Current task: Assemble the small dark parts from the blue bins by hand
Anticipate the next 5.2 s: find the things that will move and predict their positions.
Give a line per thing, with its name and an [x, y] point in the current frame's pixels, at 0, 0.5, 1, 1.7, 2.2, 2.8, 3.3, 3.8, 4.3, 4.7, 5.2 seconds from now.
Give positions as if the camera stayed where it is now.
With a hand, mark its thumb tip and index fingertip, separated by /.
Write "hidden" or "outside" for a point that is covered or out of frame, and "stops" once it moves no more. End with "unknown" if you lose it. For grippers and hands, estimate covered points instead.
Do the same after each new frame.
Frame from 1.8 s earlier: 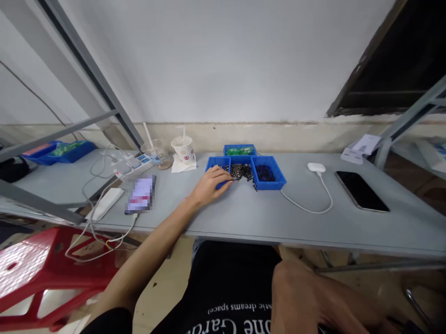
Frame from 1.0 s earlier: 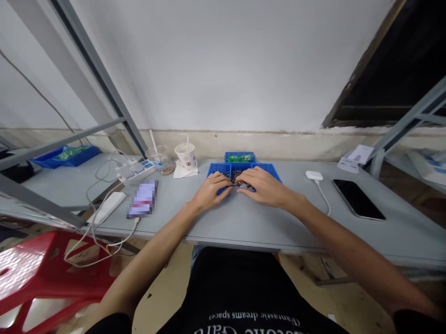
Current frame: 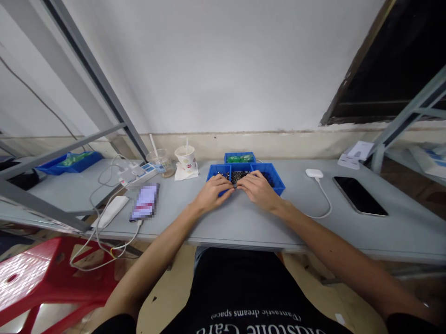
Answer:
left hand: [234, 191]/[236, 191] [235, 191]/[236, 192] [221, 176]/[221, 177] [220, 176]/[224, 175] [226, 182]/[232, 176] [223, 179]/[228, 172] [215, 176]/[216, 177] [216, 177]/[214, 177] [246, 154]/[243, 155] [234, 180]/[243, 179] [239, 181]/[243, 181]
right hand: [237, 187]/[236, 188] [236, 189]/[234, 188] [247, 183]/[242, 184] [251, 190]/[243, 192] [240, 190]/[236, 192] [242, 187]/[235, 190] [243, 185]/[237, 187] [242, 187]/[236, 189] [236, 196]/[231, 198] [240, 189]/[234, 191] [245, 182]/[242, 182]

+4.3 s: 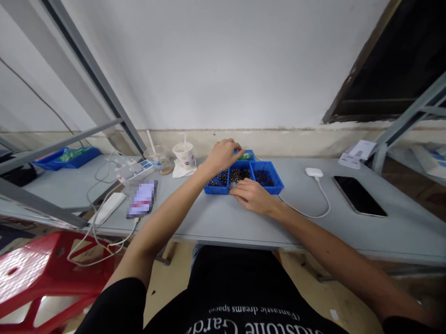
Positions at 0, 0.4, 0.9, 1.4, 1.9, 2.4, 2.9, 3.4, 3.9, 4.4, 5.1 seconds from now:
left hand: [245, 151]/[242, 153] [232, 178]/[242, 177] [237, 179]/[241, 179] [238, 179]/[241, 180] [238, 180]/[240, 182] [238, 181]/[240, 183] [239, 176]/[243, 176] [238, 174]/[243, 172] [239, 176]/[244, 174] [237, 177]/[241, 177] [238, 176]/[240, 178]
right hand: [235, 194]/[230, 196] [239, 187]/[233, 189] [243, 180]/[240, 180] [240, 180]/[241, 179] [240, 180]/[240, 180] [240, 181]/[240, 179] [267, 160]/[263, 158] [250, 183]/[244, 184] [253, 186]/[244, 188] [247, 176]/[241, 180] [243, 176]/[242, 176]

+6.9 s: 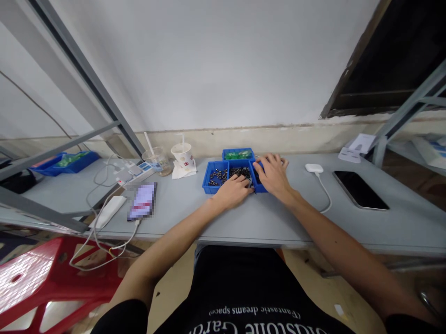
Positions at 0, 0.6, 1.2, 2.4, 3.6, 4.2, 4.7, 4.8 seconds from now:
left hand: [247, 192]/[251, 191] [249, 192]/[246, 191] [241, 186]/[243, 185] [239, 178]/[238, 179] [239, 177]/[241, 180] [241, 176]/[242, 178] [244, 187]/[250, 186] [245, 188]/[249, 188]
right hand: [255, 163]/[255, 164] [252, 166]/[251, 164] [246, 173]/[246, 177] [242, 176]/[240, 177] [243, 174]/[242, 177] [244, 174]/[244, 176] [265, 156]/[265, 163] [263, 157]/[263, 165]

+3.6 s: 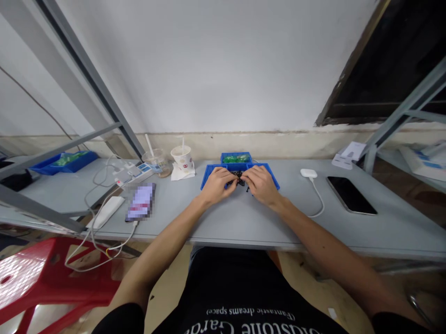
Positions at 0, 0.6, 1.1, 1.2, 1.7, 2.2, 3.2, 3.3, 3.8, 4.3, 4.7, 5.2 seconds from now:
left hand: [237, 180]/[238, 183] [238, 180]/[239, 181] [241, 190]/[247, 189] [242, 191]/[246, 191] [241, 193]/[240, 196] [239, 186]/[239, 189] [238, 185]/[237, 186] [237, 185]/[237, 186] [238, 181]/[238, 182] stops
right hand: [241, 177]/[239, 180] [241, 177]/[241, 180] [262, 160]/[262, 167] [260, 162]/[260, 169] [251, 168]/[251, 172] [243, 184]/[240, 185] [240, 184]/[242, 189] [239, 184]/[241, 188] [242, 180]/[240, 183] [242, 178]/[242, 180] [241, 179]/[241, 181] [240, 181]/[240, 181]

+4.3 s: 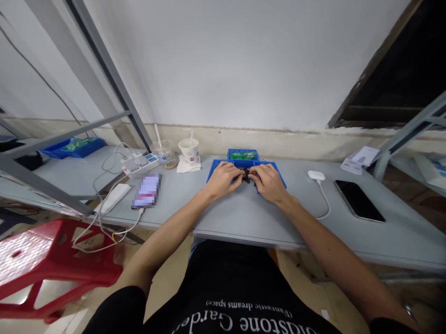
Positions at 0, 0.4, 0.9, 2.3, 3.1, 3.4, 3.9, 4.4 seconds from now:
right hand: [249, 174]/[248, 177] [249, 176]/[247, 177] [247, 177]/[247, 178] [246, 180]/[243, 173] [259, 167]/[258, 173] [270, 159]/[276, 172] [259, 170]/[271, 181] [253, 176]/[253, 176]

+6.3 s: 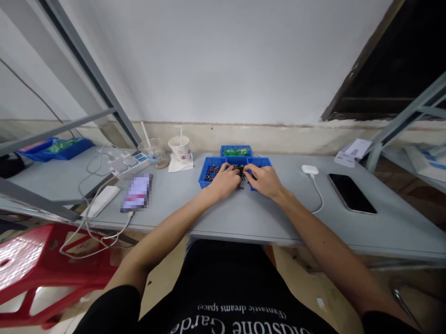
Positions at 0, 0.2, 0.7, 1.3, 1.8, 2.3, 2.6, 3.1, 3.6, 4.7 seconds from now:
left hand: [237, 182]/[237, 186] [236, 180]/[236, 181] [238, 172]/[238, 173] [239, 171]/[241, 172] stops

